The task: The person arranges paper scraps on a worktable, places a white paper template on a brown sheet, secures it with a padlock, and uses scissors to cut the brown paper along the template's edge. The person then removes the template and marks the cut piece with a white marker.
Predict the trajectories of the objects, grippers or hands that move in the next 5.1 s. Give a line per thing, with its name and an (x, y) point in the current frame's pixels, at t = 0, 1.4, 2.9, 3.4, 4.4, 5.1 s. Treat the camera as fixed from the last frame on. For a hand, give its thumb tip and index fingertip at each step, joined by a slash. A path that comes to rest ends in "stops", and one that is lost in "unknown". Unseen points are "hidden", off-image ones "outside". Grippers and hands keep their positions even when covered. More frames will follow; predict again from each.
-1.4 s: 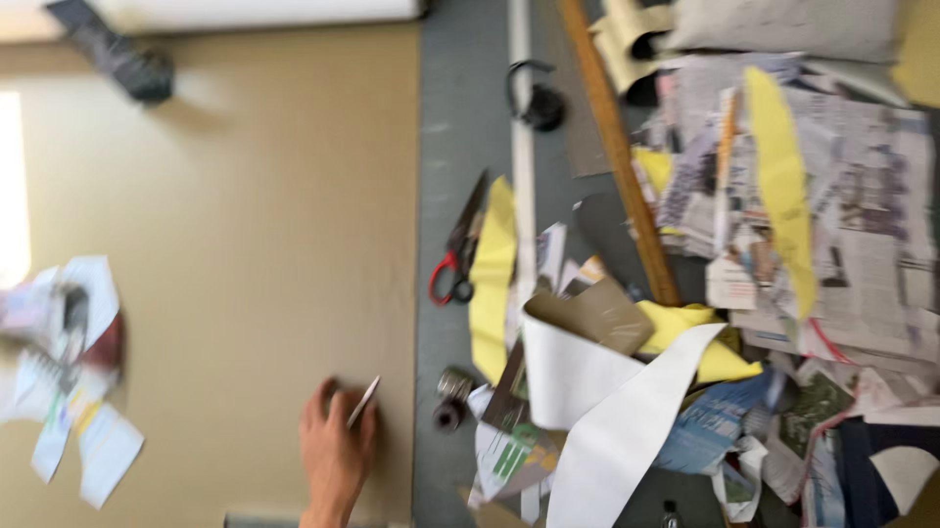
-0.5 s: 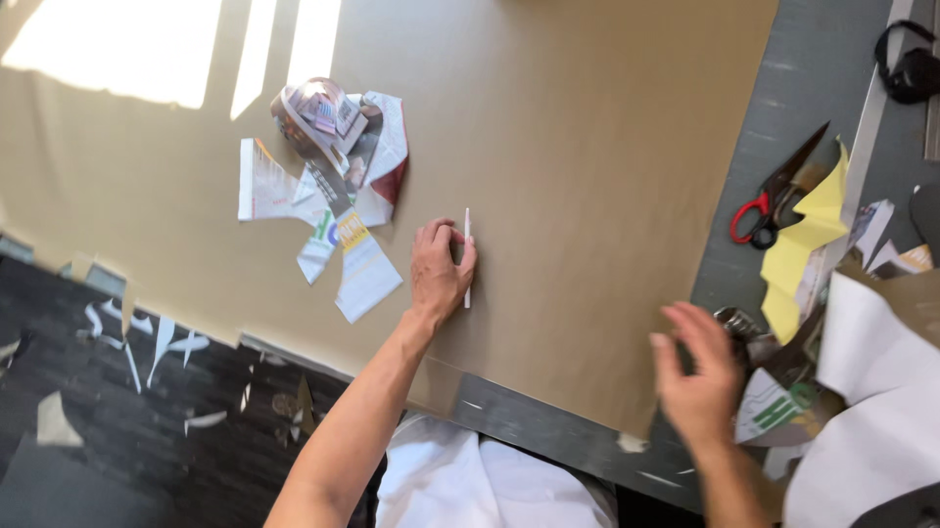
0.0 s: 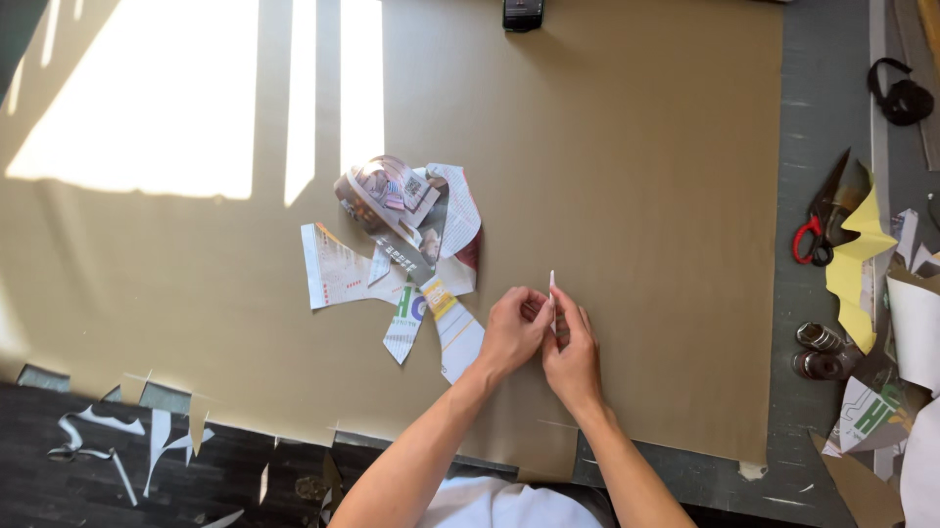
white marker pen: (552, 298) hidden (376, 233) (388, 236) (411, 220) (394, 240)
newspaper pattern with yellow label: (436, 298) (440, 251) (404, 234) (415, 236) stops
left hand: (548, 304)/(541, 303) (461, 281)/(438, 241) (420, 276)/(399, 260) (414, 249)/(390, 233) (408, 237)/(405, 224) (502, 322)/(504, 295)
right hand: (548, 326)/(552, 289) (513, 266)/(504, 239) (769, 408)/(771, 387) (721, 436)/(723, 415) (724, 442)/(726, 422) (837, 448)/(841, 428)

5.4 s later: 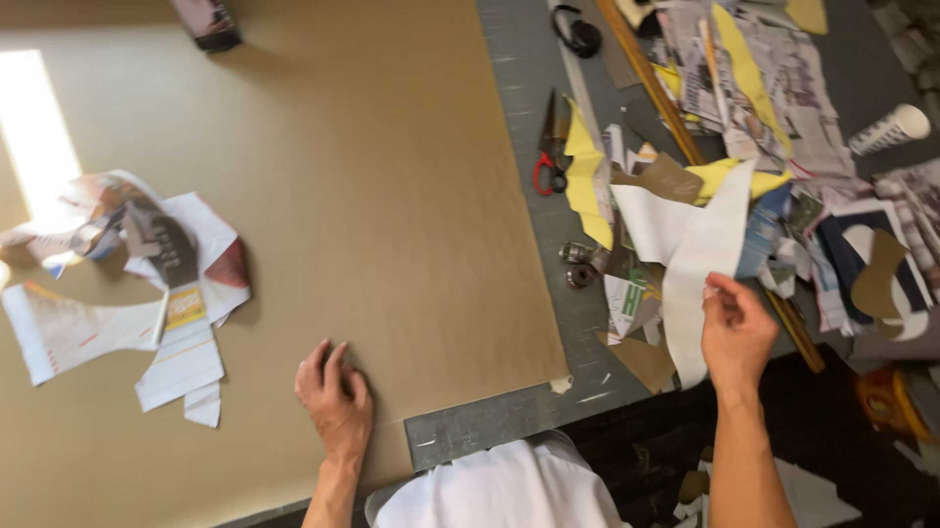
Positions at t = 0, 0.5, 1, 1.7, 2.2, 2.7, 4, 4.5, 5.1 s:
large white template with brown backing: (702, 264) (702, 264) (702, 264) (702, 264) (702, 264) (743, 224) (648, 282) (675, 239) (808, 127)
blue newspaper piece: (764, 230) (764, 230) (751, 237) (761, 221) (786, 233) (747, 239) stops
folded yellow scrap: (730, 179) (730, 179) (730, 179) (730, 179) (730, 179) (730, 179) (749, 178) (711, 200) (711, 200)
left hand: (349, 370)/(343, 346) (359, 368)/(355, 349) (349, 377)/(341, 353) (349, 377)/(339, 352) (355, 367)/(350, 344) (356, 370)/(353, 346) (368, 374)/(361, 348) stops
right hand: (708, 291)/(710, 276) (775, 255)/(780, 245) (749, 235)/(765, 223) (778, 218)/(792, 204) (745, 266)/(767, 263) (774, 234)/(782, 226) (705, 277)/(718, 233) (765, 206)/(769, 193) (869, 127)/(866, 107)

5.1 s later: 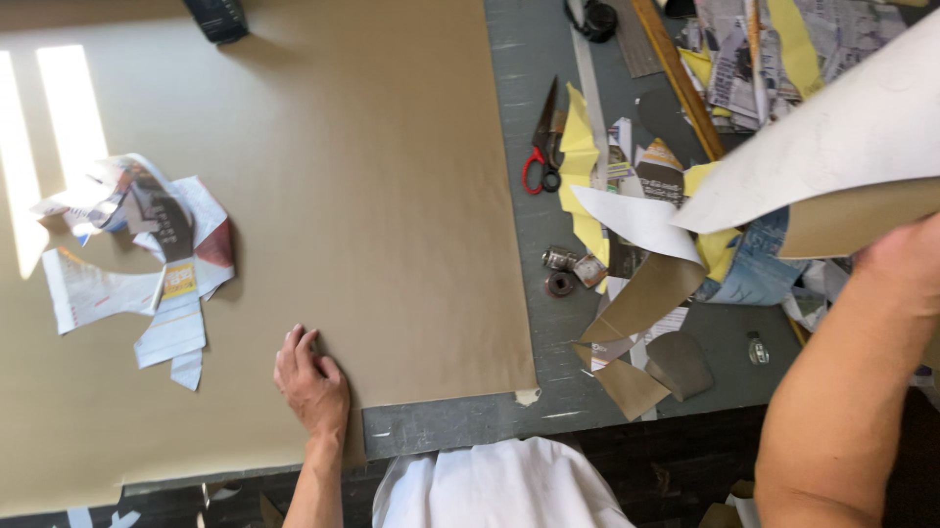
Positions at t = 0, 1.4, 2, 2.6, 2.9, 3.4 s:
large white template with brown backing: (837, 147) (464, 232) (445, 283) (462, 263) (452, 281) (434, 307)
left hand: (318, 359)/(312, 332) (319, 363)/(310, 336) (400, 245)/(387, 230) (398, 183)/(370, 127) (399, 239)/(379, 201) (386, 297)/(353, 260)
right hand: (901, 155)/(905, 128) (440, 334)/(454, 280) (464, 359)/(493, 324) (498, 361)/(514, 350) (500, 392)/(504, 391) (512, 401)/(513, 391)

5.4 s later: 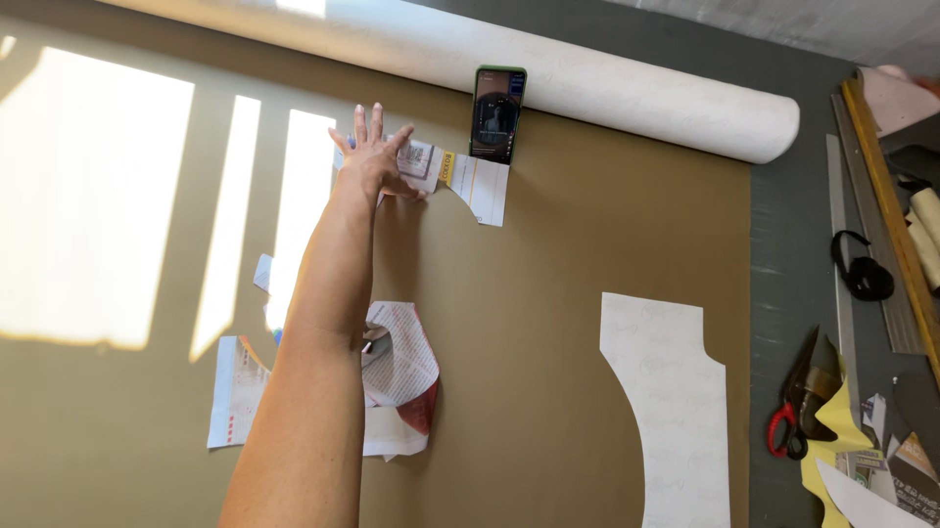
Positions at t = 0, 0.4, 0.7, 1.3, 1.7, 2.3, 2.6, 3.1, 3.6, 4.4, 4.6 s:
white marker pen: (328, 383) (328, 383) (328, 383) (328, 383) (328, 383) (328, 383) (321, 369) (303, 382) (313, 388) stops
large white template with brown backing: (683, 433) (683, 433) (683, 433) (683, 433) (683, 433) (683, 433) (683, 433) (683, 433) (683, 433) (649, 436) (652, 434)
shiny metal socket weight: outside outside outside outside (708, 431) (349, 361) (359, 362) (351, 364) stops
newspaper pattern with yellow label: (441, 169) (427, 183) (354, 262) (331, 360) (342, 370) (347, 338) (339, 346) stops
left hand: (420, 203)/(410, 128) (411, 195)/(398, 175) (345, 286)/(340, 291) (344, 377)/(302, 363) (349, 393)/(325, 385) (336, 397)/(318, 384) (310, 404)/(309, 393) (298, 449)/(293, 442) (359, 466)/(340, 444) (692, 427)/(694, 378) (691, 428)/(689, 380)

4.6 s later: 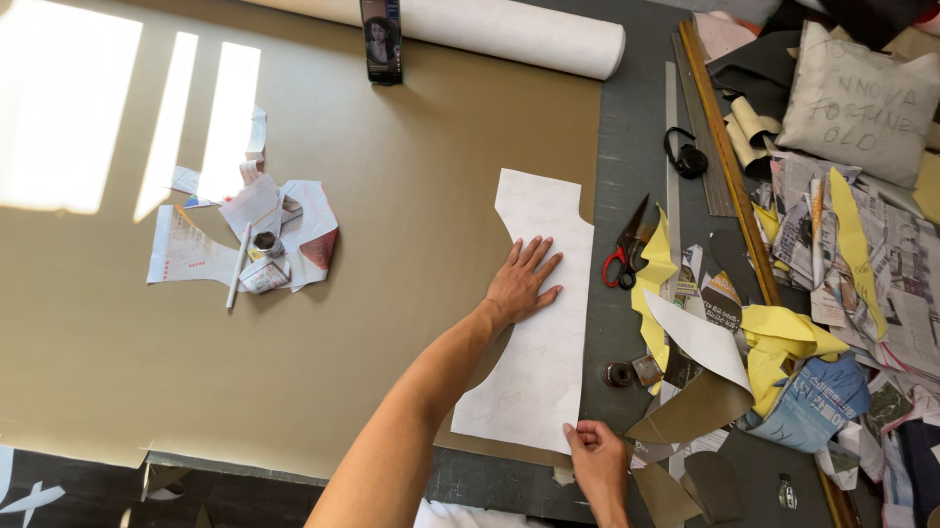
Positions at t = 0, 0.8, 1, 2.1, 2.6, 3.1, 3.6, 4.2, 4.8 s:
large white template with brown backing: (543, 312) (545, 308) (546, 307) (546, 310) (548, 309) (541, 315) (533, 315) (594, 137) (640, 191)
curled white and brown strip: (708, 367) (708, 367) (708, 367) (708, 367) (708, 367) (708, 367) (708, 367) (708, 367) (680, 351)
left hand: (559, 289)/(559, 254) (538, 296)/(536, 270) (536, 294)/(534, 268) (533, 295)/(534, 269) (537, 298)/(535, 269) (547, 307)/(542, 269) (562, 326)/(559, 287) (639, 117)/(624, 123) (693, 183)/(685, 176)
right hand: (567, 428)/(575, 430) (576, 427)/(582, 435) (578, 429)/(582, 435) (576, 430)/(580, 436) (577, 430)/(581, 436) (573, 430)/(577, 436) (640, 422)/(637, 420) (791, 395)/(789, 391) (730, 363)/(738, 354)

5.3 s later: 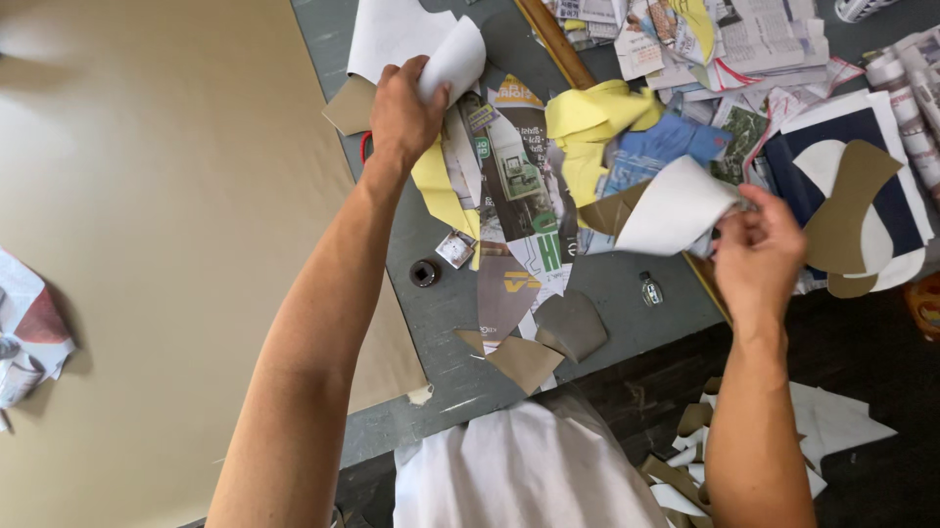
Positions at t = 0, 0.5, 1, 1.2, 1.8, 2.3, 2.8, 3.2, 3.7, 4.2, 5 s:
large white template with brown backing: (411, 51) (419, 87) stops
curled white and brown strip: (668, 210) (683, 241) stops
newspaper strip with green and yellow letters: (521, 220) (516, 238) (557, 252) (578, 163) (493, 142) (494, 179) (484, 258) (487, 234) stops
leaf-shaped dark newspaper pattern: hidden hidden hidden (545, 270) (545, 270) (542, 269) (452, 420) outside (198, 378) (159, 347) (268, 283)
left hand: (447, 91)/(426, 55) (484, 274)/(463, 237) (575, 252)/(564, 205) (545, 161)/(537, 128) (449, 124)/(447, 102) (455, 178)/(459, 157) (438, 314)/(436, 286) (311, 525)/(302, 400) (293, 314)/(248, 295) (322, 358)/(268, 302) (374, 332)/(348, 262)
right hand: (735, 215)/(749, 189) (574, 270)/(582, 239) (632, 262)/(644, 242) (594, 284)/(603, 267) (559, 279)/(584, 258) (584, 268)/(591, 262) (599, 272)/(609, 257) (360, 452)/(346, 445) (316, 293)/(298, 271) (424, 307)/(410, 288) (411, 376)/(425, 332)

